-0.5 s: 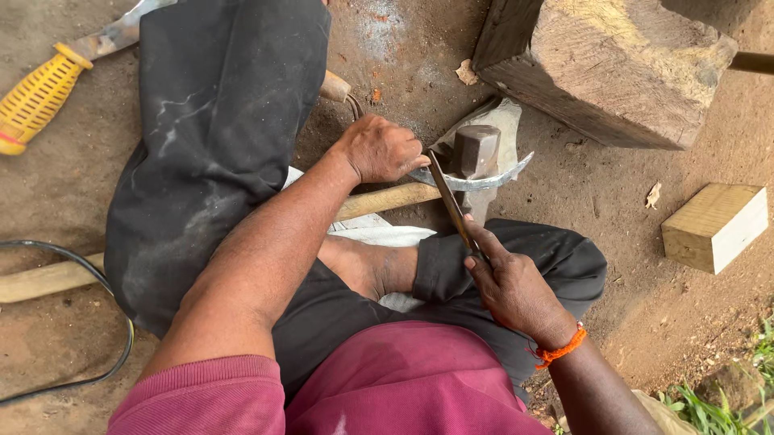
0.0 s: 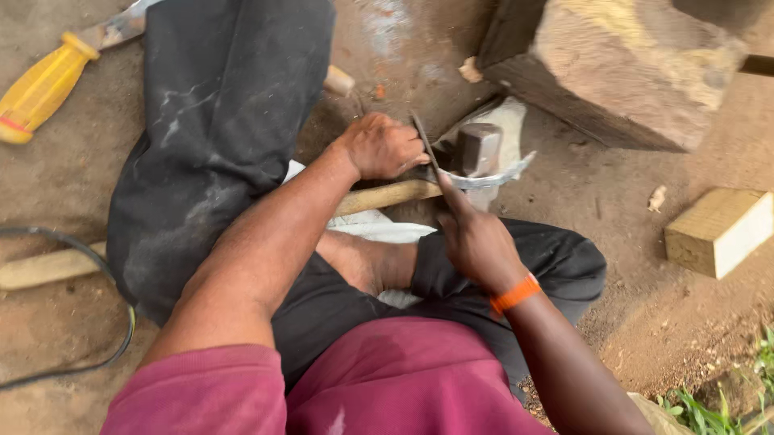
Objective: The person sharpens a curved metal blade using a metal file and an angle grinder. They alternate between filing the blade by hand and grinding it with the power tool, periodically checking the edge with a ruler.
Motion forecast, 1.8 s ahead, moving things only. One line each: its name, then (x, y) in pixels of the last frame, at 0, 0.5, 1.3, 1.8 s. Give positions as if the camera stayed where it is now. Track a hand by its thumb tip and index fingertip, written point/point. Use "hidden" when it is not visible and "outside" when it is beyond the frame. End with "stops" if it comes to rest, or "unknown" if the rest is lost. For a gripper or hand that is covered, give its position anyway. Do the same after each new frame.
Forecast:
flat metal file: (429, 155) (409, 139) (417, 151) (423, 136)
right hand: (442, 221)/(443, 175) (435, 206)/(432, 161) (433, 200)/(432, 153) (452, 206)/(450, 165)

